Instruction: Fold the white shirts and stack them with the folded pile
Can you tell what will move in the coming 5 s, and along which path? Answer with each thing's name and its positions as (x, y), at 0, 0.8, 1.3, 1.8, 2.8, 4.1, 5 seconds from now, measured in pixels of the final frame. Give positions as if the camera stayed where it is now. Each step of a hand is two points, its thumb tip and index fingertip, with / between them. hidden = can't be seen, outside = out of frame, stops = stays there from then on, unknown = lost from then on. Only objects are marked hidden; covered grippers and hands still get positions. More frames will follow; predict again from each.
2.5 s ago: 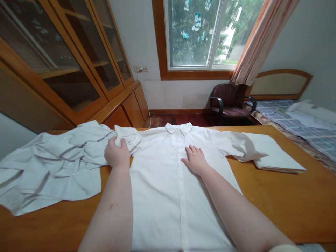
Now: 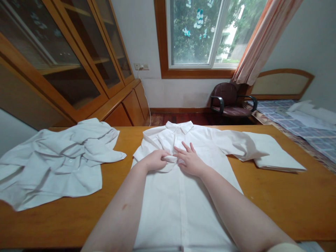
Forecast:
left hand: (164, 163)/(169, 165) (157, 148)/(160, 149) (152, 143)/(148, 137) (149, 145)/(150, 142) (151, 144)/(149, 140) (141, 143)/(140, 140) (141, 130)/(142, 127)
right hand: (180, 164)/(173, 155) (183, 164)/(187, 162) (191, 164)/(194, 165) (196, 164)/(201, 165) (195, 164)/(193, 159) (193, 152)/(196, 155) (193, 155)/(196, 158)

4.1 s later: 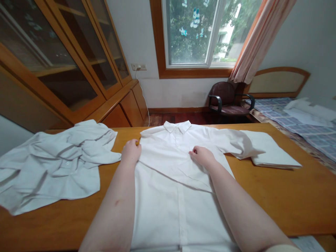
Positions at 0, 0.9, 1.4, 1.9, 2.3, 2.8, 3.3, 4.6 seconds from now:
left hand: (139, 143)/(138, 140) (138, 130)/(139, 127) (156, 145)/(153, 136) (132, 139)/(134, 139) (142, 144)/(141, 142) (139, 142)/(138, 144) (152, 144)/(152, 138) (157, 136)/(148, 129)

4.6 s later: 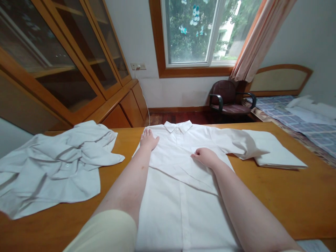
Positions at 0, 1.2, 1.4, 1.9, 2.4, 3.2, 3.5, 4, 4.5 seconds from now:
left hand: (158, 137)/(149, 130) (162, 136)/(156, 128) (161, 133)/(152, 127) (158, 133)/(152, 127) unknown
right hand: (193, 156)/(197, 159) (194, 155)/(197, 159) (193, 156)/(197, 159) (194, 155)/(197, 159) (195, 164)/(201, 164) (219, 173)/(227, 176) (202, 183)/(200, 169) (207, 206)/(198, 183) (192, 172)/(193, 156)

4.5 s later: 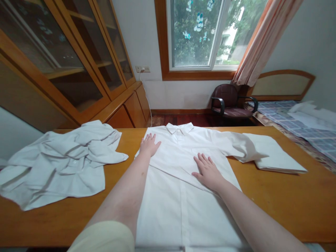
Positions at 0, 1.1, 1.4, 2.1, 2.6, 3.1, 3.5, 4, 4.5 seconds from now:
left hand: (160, 141)/(155, 134) (165, 157)/(161, 146) (186, 166)/(185, 153) (177, 159)/(176, 150) (179, 164)/(174, 149) (177, 161)/(174, 149) (182, 170)/(186, 159) (181, 168)/(185, 158) unknown

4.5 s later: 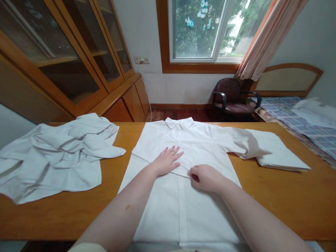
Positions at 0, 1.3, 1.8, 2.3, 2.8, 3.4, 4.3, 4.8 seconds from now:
right hand: (196, 179)/(193, 180) (193, 168)/(190, 169) (246, 140)/(261, 140) (233, 139)/(232, 136) (219, 154)/(226, 138) (236, 139)/(230, 139) (211, 154)/(213, 149) (228, 147)/(229, 146)

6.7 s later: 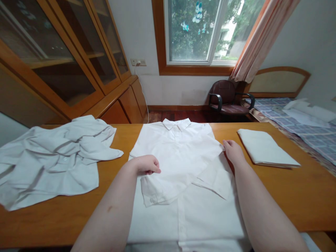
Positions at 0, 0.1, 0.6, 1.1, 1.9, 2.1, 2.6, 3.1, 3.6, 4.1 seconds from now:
left hand: (160, 173)/(156, 173) (160, 174)/(155, 173) (158, 175)/(154, 172) (157, 175)/(153, 173) (160, 171)/(154, 171) (160, 171)/(154, 171) (161, 169)/(156, 169) (163, 161)/(160, 162) (150, 176)/(144, 178) (146, 176)/(139, 173)
right hand: (224, 142)/(222, 144) (218, 145)/(220, 147) (219, 143)/(219, 149) (217, 143)/(218, 148) (207, 147)/(210, 140) (208, 146)/(213, 138) (209, 143)/(214, 136) (209, 140)/(214, 134) stops

